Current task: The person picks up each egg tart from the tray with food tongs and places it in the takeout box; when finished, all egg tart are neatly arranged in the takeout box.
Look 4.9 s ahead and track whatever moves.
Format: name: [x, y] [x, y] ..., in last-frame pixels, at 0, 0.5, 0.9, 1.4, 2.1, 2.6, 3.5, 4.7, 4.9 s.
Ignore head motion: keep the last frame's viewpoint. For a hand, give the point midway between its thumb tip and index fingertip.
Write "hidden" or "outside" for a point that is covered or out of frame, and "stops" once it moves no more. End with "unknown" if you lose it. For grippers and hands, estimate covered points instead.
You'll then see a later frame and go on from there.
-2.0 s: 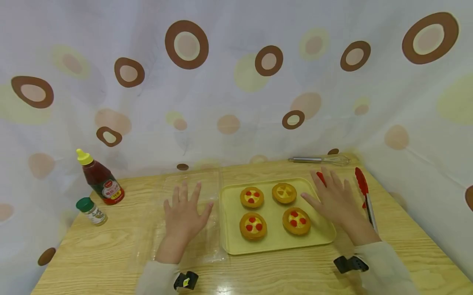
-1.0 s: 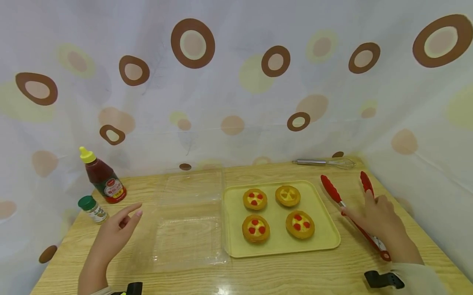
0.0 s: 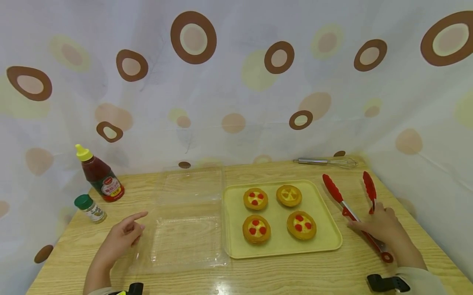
red food tongs: [361, 214] [359, 209] [354, 200] [325, 193] [297, 199] [293, 201] [289, 202] [257, 198] [236, 205]
egg tart with red fruit: [256, 199] [256, 199] [256, 199] [256, 199] [256, 199] [256, 199] [256, 198] [220, 194] [201, 206]
right hand: [364, 209] [362, 200] [353, 193] [326, 191] [301, 199] [295, 200] [294, 201] [265, 198] [248, 205]

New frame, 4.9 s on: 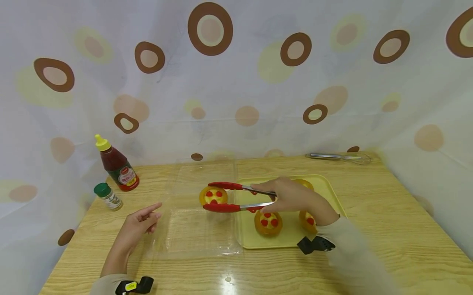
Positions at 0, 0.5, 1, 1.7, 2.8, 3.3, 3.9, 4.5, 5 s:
red food tongs: [249, 197] [223, 210] [218, 212] [217, 213] [255, 200] [304, 193] [333, 192] stops
egg tart with red fruit: [214, 197] [189, 213] [187, 215] stops
right hand: [260, 198] [232, 209] [227, 210] [227, 210] [265, 200] [312, 196] [341, 193] stops

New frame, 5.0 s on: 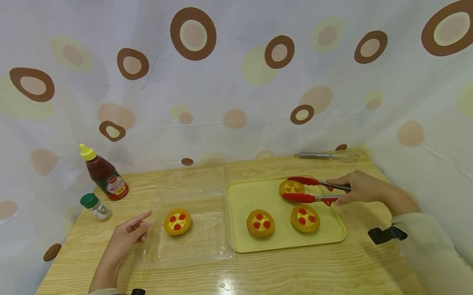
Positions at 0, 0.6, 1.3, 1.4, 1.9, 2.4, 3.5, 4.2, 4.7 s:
red food tongs: [325, 192] [324, 193] [303, 188] [297, 189] [263, 202] [245, 209] [235, 209] [235, 211] [248, 208]
egg tart with yellow fruit: [292, 191] [291, 192] [265, 185] [258, 186] [225, 204] [211, 215] [205, 218] stops
right hand: [331, 191] [330, 192] [310, 189] [304, 190] [273, 201] [255, 207] [243, 208] [246, 209] [258, 207]

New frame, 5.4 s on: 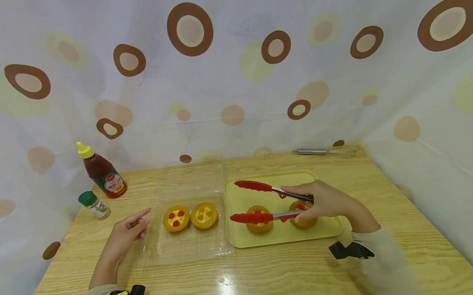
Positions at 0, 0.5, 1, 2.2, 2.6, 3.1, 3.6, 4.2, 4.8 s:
red food tongs: [281, 204] [298, 210] [297, 215] [295, 216] [295, 216] [293, 209] [263, 212] [228, 222] [213, 226]
egg tart with red fruit: [259, 220] [259, 220] [259, 220] [258, 219] [259, 219] [255, 208] [221, 213] [189, 230] [176, 238]
right hand: [291, 201] [306, 209] [306, 213] [302, 214] [302, 214] [301, 207] [271, 209] [238, 219] [222, 223]

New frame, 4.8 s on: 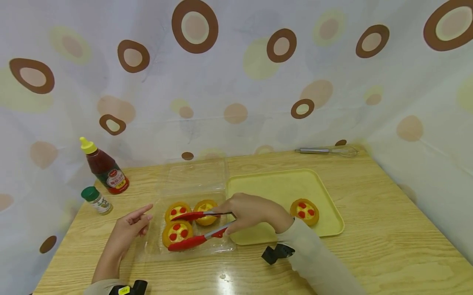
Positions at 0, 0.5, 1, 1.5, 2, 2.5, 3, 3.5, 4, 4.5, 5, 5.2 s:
red food tongs: [215, 224] [211, 226] [210, 226] [210, 222] [214, 220] [230, 215] [262, 205] [298, 205] [329, 210] [344, 215] stops
right hand: [224, 221] [219, 222] [218, 222] [221, 219] [224, 217] [241, 211] [272, 202] [307, 202] [337, 208] [350, 213] stops

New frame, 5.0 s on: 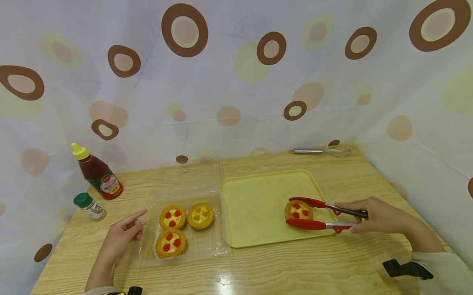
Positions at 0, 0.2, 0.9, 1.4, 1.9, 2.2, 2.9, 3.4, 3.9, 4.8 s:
red food tongs: [335, 217] [335, 217] [333, 216] [316, 207] [285, 202] [266, 207] [238, 216] [235, 219] [232, 219] [240, 213]
egg tart with red fruit: [299, 213] [298, 213] [297, 213] [279, 204] [248, 206] [230, 216] [207, 231] [206, 234] [206, 236] [206, 238]
right hand: [342, 213] [341, 214] [339, 213] [324, 205] [295, 201] [276, 204] [248, 212] [245, 213] [242, 214] [250, 208]

